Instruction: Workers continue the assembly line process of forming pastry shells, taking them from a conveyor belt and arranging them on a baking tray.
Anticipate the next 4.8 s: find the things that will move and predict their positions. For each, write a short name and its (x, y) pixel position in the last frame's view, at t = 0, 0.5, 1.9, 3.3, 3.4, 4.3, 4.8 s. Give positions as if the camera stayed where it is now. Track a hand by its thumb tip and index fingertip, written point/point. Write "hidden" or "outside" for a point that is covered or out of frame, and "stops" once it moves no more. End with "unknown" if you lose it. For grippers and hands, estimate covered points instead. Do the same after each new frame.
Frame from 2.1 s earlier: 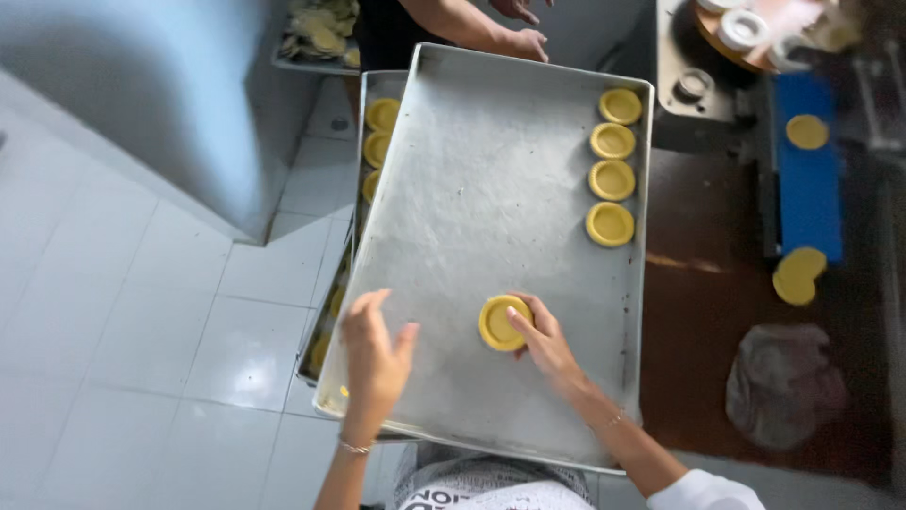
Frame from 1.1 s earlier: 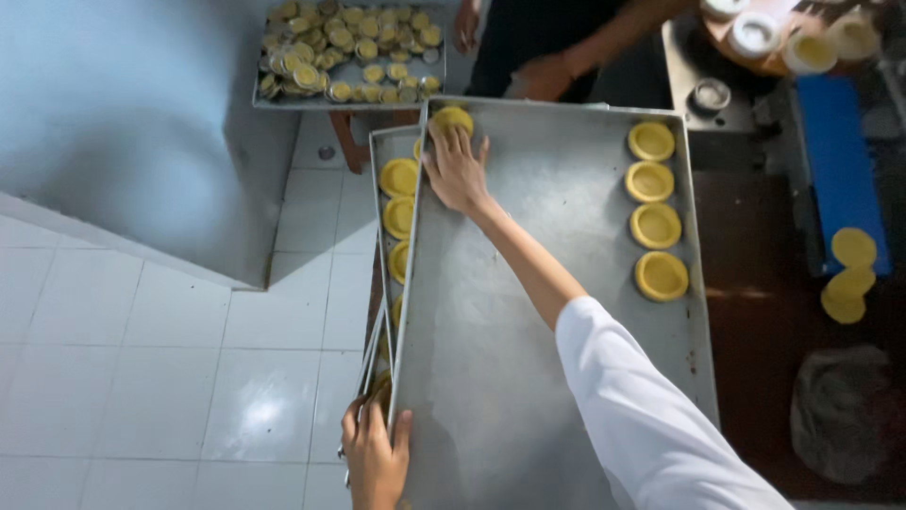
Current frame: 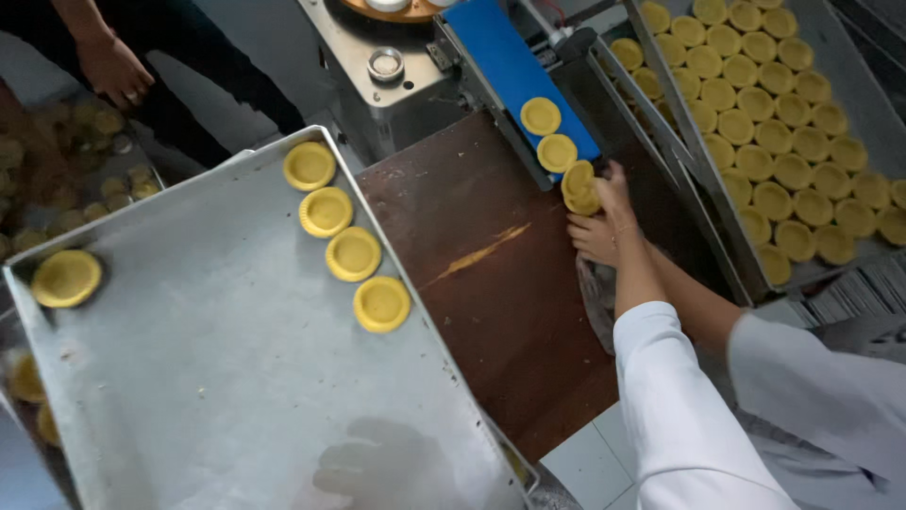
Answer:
yellow pastry shell: (580, 187) (597, 185) outside (132, 304) (107, 312) stops
yellow pastry shell: (309, 166) (309, 166) (309, 166) (309, 166) (309, 166) (226, 263) (130, 371)
yellow pastry shell: (326, 211) (326, 211) (326, 211) (326, 211) (326, 211) (275, 312) (285, 342)
right hand: (578, 185)/(599, 165) (589, 188)/(603, 178) outside (122, 385)/(102, 336) (76, 392)/(60, 339) (220, 330)/(231, 283) (139, 436)/(127, 385)

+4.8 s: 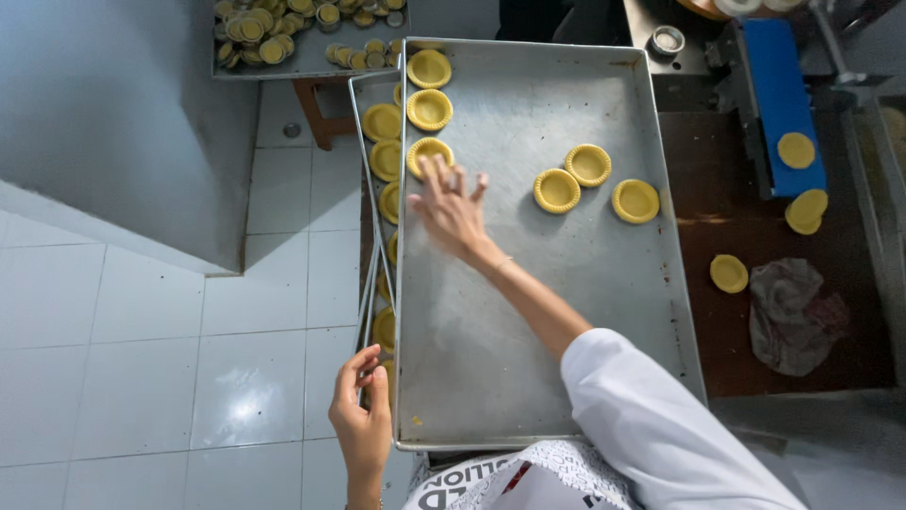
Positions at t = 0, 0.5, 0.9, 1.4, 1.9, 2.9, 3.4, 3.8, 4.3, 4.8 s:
yellow pastry shell: (556, 190) (556, 190) (541, 202) (455, 204) (428, 192) (437, 188) stops
yellow pastry shell: (587, 164) (587, 164) (587, 164) (586, 168) (461, 261) (439, 235) stops
yellow pastry shell: (636, 201) (636, 201) (636, 201) (636, 201) (636, 201) (432, 292) (440, 283) stops
yellow pastry shell: (729, 273) (729, 273) (729, 273) (729, 273) (729, 273) (729, 273) (729, 273) (723, 275) (645, 335) (549, 433)
left hand: (377, 379)/(378, 358) (392, 364)/(399, 346) (389, 371)/(397, 355) (461, 312)/(457, 275) (446, 220)/(446, 195) (377, 389)/(377, 367) (434, 368)/(426, 349) (605, 335)/(597, 315) (635, 339)/(616, 315) (562, 444)/(553, 381)
right hand: (417, 204)/(426, 166) (415, 208)/(414, 167) (479, 252)/(496, 209) (544, 197)/(568, 162) (431, 327)/(432, 279) (402, 372)/(406, 319) (657, 242)/(658, 220) (713, 277)/(732, 266) (661, 355)/(665, 292) (521, 450)/(554, 336)

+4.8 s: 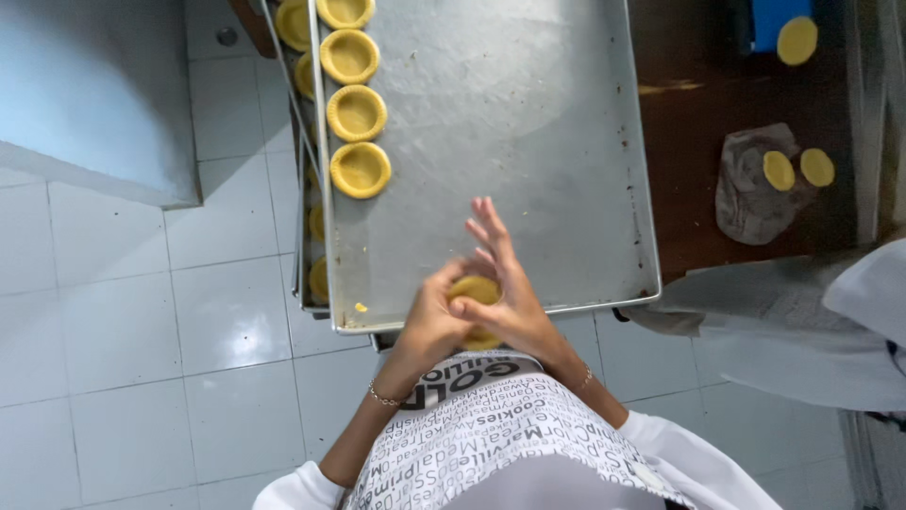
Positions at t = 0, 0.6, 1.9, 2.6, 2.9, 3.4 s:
yellow pastry shell: (476, 309) (408, 282) (369, 221) stops
yellow pastry shell: hidden hidden (815, 40) (752, 99) (605, 180) (458, 250)
left hand: (491, 319)/(488, 263) (433, 307)/(420, 265) (497, 218)/(499, 204) (568, 200)/(565, 186) (585, 222)/(564, 194) (494, 278)/(488, 243)
right hand: (443, 325)/(483, 212) (405, 253)/(393, 209) (719, 118)/(747, 106) (745, 117)/(769, 109) (607, 203)/(635, 169) (447, 293)/(484, 193)

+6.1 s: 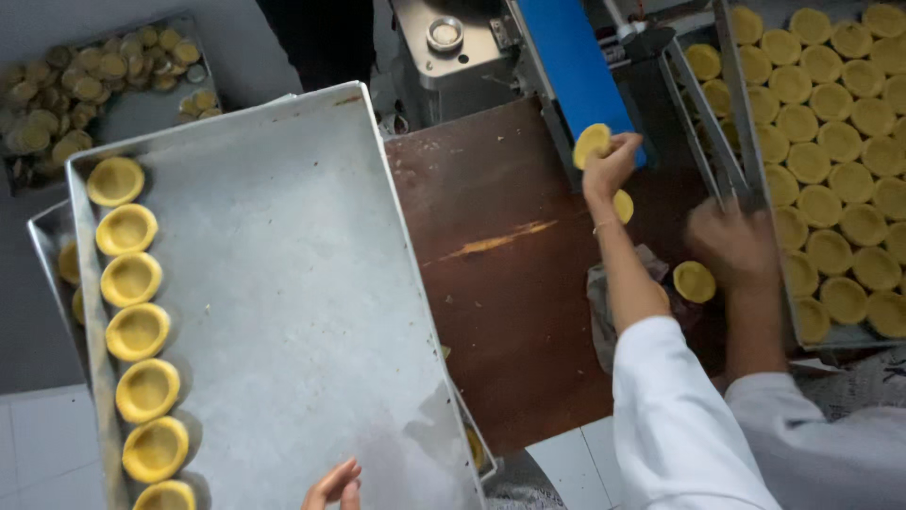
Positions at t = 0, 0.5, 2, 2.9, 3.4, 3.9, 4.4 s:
yellow pastry shell: (592, 146) (299, 476) (241, 504) outside stops
yellow pastry shell: hidden hidden (396, 394) (611, 186) (545, 249) outside outside
yellow pastry shell: (620, 207) (620, 207) (620, 207) (620, 207) (535, 268) stops
left hand: (360, 499)/(355, 467) (303, 479)/(299, 450) outside (311, 486)/(312, 471) (310, 457)/(310, 439) outside/(294, 486) outside
right hand: (592, 154)/(618, 141) outside/(318, 441) outside (622, 191)/(645, 171) (563, 258)/(574, 257) outside/(265, 484) outside

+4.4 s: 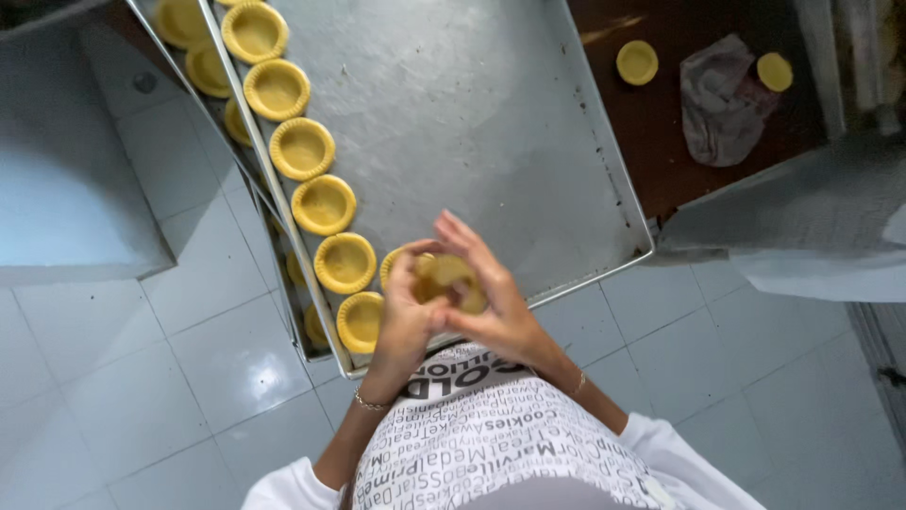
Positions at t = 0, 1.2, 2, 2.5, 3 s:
yellow pastry shell: (452, 285) (387, 220) stops
yellow pastry shell: (637, 62) (637, 62) (541, 211) (428, 266) (442, 283)
left hand: (468, 299)/(449, 267) (436, 216)/(415, 196) (570, 187)/(539, 168) (455, 275)/(426, 253) (457, 291)/(447, 260)
right hand: (425, 333)/(442, 226) (634, 68)/(637, 36) (572, 167)/(567, 143) (415, 302)/(438, 207) (426, 326)/(429, 237)

